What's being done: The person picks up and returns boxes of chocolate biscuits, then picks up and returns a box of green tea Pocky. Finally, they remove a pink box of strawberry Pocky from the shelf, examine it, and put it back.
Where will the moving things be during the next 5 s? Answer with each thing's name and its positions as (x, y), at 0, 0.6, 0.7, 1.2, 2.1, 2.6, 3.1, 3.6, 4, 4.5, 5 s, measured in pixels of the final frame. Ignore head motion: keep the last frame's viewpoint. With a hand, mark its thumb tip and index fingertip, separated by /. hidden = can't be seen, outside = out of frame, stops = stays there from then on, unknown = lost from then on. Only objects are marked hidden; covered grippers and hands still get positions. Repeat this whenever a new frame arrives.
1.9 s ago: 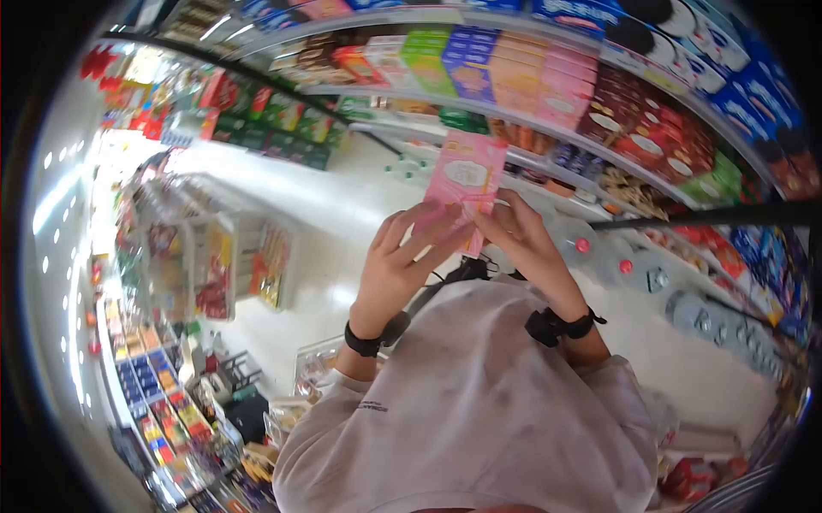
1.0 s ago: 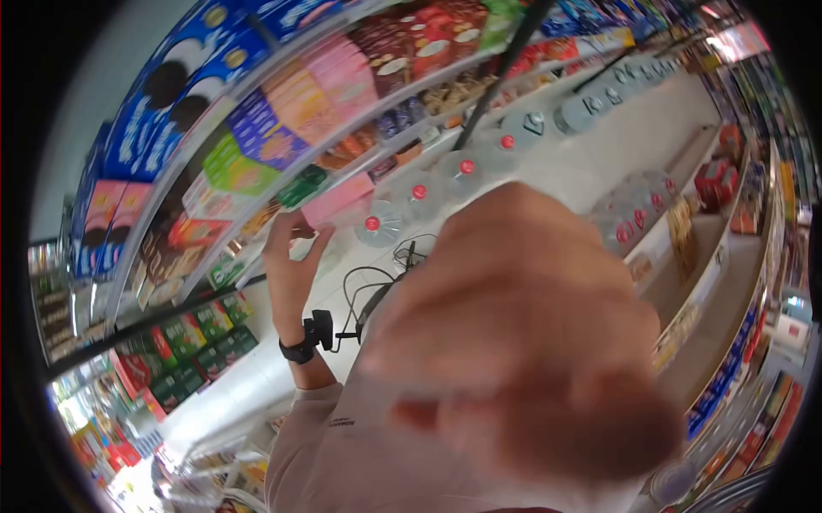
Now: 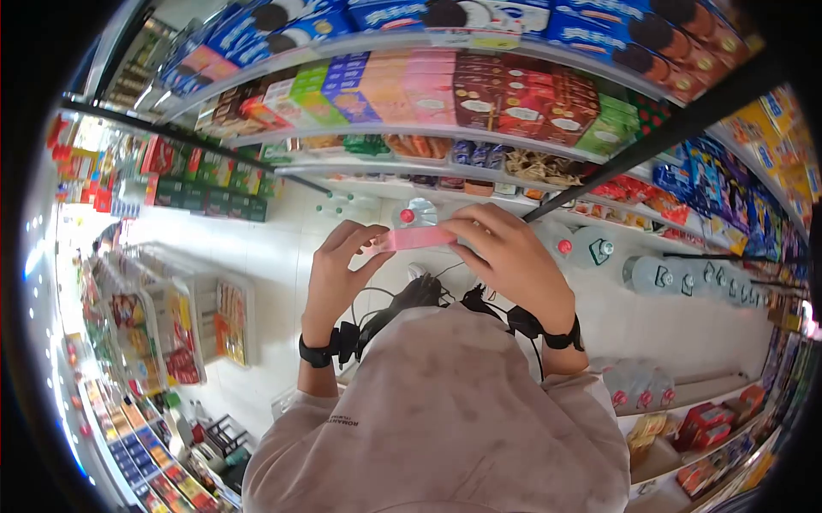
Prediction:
pink strawberry biscuit box: (417, 237) (347, 233) (348, 217) (408, 131) (478, 80) (475, 65) (467, 54) (448, 44) (445, 36) stops
left hand: (389, 253)/(385, 231) (332, 244)/(323, 221) (322, 238)/(313, 214) (323, 197)/(323, 182) (443, 112)/(410, 63) (478, 100)/(442, 46) (482, 100)/(444, 47) (479, 94)/(446, 48) stops
right hand: (461, 252)/(449, 223) (389, 240)/(374, 213) (391, 230)/(378, 200) (443, 188)/(434, 154) (503, 112)/(504, 98) (490, 81)/(496, 68) (482, 67)/(486, 52) (465, 52)/(467, 36) (465, 43)/(464, 26) (457, 32)/(459, 14) (456, 28)/(462, 16)

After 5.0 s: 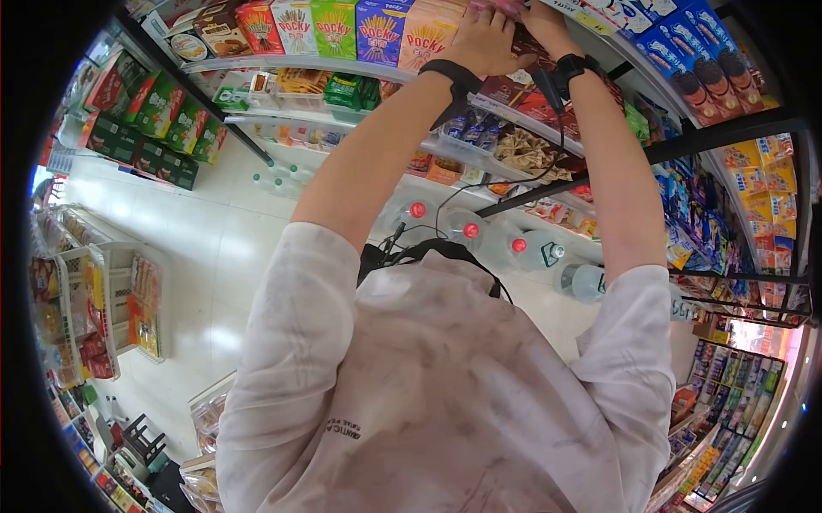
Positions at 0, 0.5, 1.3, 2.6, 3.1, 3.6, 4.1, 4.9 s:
left hand: (535, 59)/(510, 10) (527, 62)/(508, 14) (525, 61)/(509, 15) (527, 61)/(508, 11) (524, 65)/(504, 18) (523, 65)/(503, 15) (521, 65)/(503, 18) (515, 68)/(508, 15)
right hand: (517, 2)/outside (519, 4)/outside (516, 8)/(526, 4) (540, 14)/(535, 13) (551, 28)/(550, 32) (549, 23)/(548, 24) (543, 16)/(541, 14) (544, 30)/(539, 21)

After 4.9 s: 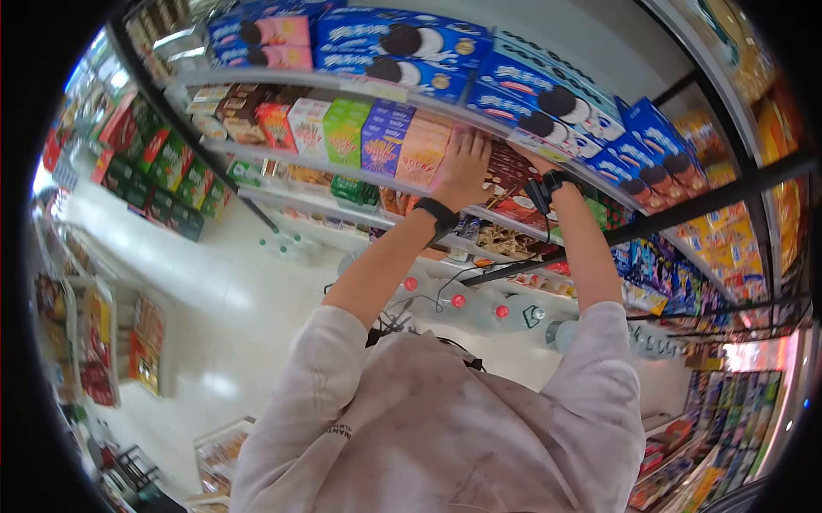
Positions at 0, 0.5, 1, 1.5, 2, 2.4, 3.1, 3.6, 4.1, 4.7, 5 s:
pink strawberry biscuit box: hidden hidden hidden (486, 119) (485, 121) (487, 120) (498, 123) (532, 161) (568, 207) (579, 251) (582, 248)
right hand: (518, 133)/(516, 119) (513, 146)/(512, 131) (507, 141)/(508, 126) (500, 133)/(497, 121) (496, 130)/(497, 117) (497, 129)/(498, 116) (514, 139)/(521, 126) (536, 174)/(545, 160) (566, 243)/(581, 226) (574, 287)/(592, 273) (579, 283)/(596, 269)

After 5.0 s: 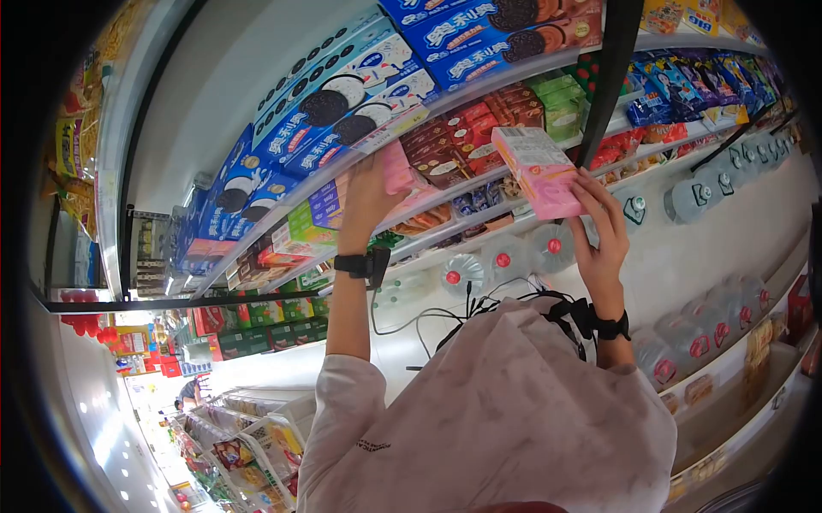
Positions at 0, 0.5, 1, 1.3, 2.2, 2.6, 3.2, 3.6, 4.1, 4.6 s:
pink strawberry biscuit box: (539, 172) (518, 179) (495, 185) (486, 191) (541, 215) (549, 219) (561, 220) (567, 214) (576, 199) (561, 190)
row of pink biscuit boxes: (396, 177) (398, 186) (408, 198) (406, 193) (403, 174) stops
left hand: (406, 189)/(386, 141) (408, 205)/(388, 160) (406, 215)/(389, 175) (405, 213)/(387, 173) (409, 179)/(390, 128) (411, 179)/(392, 126) (415, 183)/(393, 128) (413, 181)/(390, 124) (414, 184)/(392, 122) (414, 190)/(389, 125)
right hand: (571, 212)/(573, 185) (560, 216)/(559, 190) (538, 216)/(532, 189) (532, 223)/(527, 196) (579, 253)/(588, 228) (585, 258)/(595, 233) (596, 259)/(606, 234) (605, 252)/(614, 226) (612, 237)/(621, 210) (601, 224)/(608, 197)

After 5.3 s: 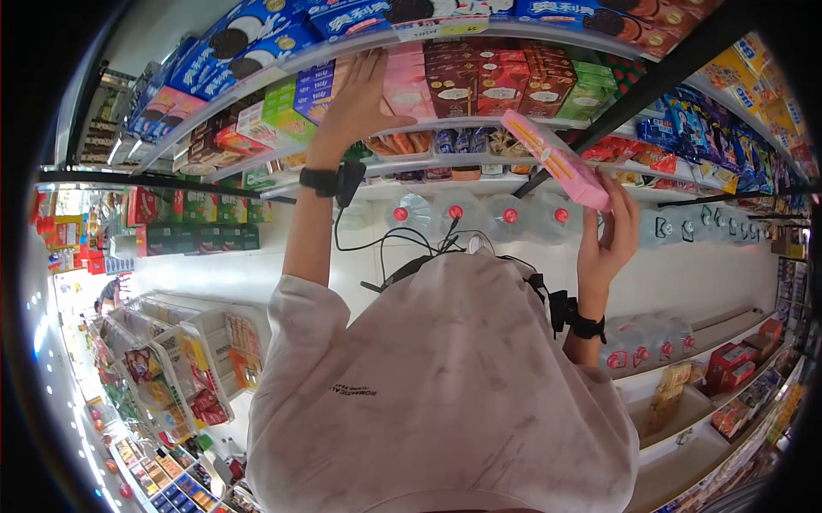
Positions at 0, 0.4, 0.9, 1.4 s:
pink strawberry biscuit box: (556, 160) (464, 200) (344, 196) (311, 204)
left hand: (412, 117)/(388, 50) (414, 228)/(399, 158) (340, 234)/(321, 213) (319, 240)/(297, 200)
right hand: (586, 204)/(604, 178) (511, 195)/(518, 170) (364, 252)/(375, 196) (343, 257)/(315, 222)

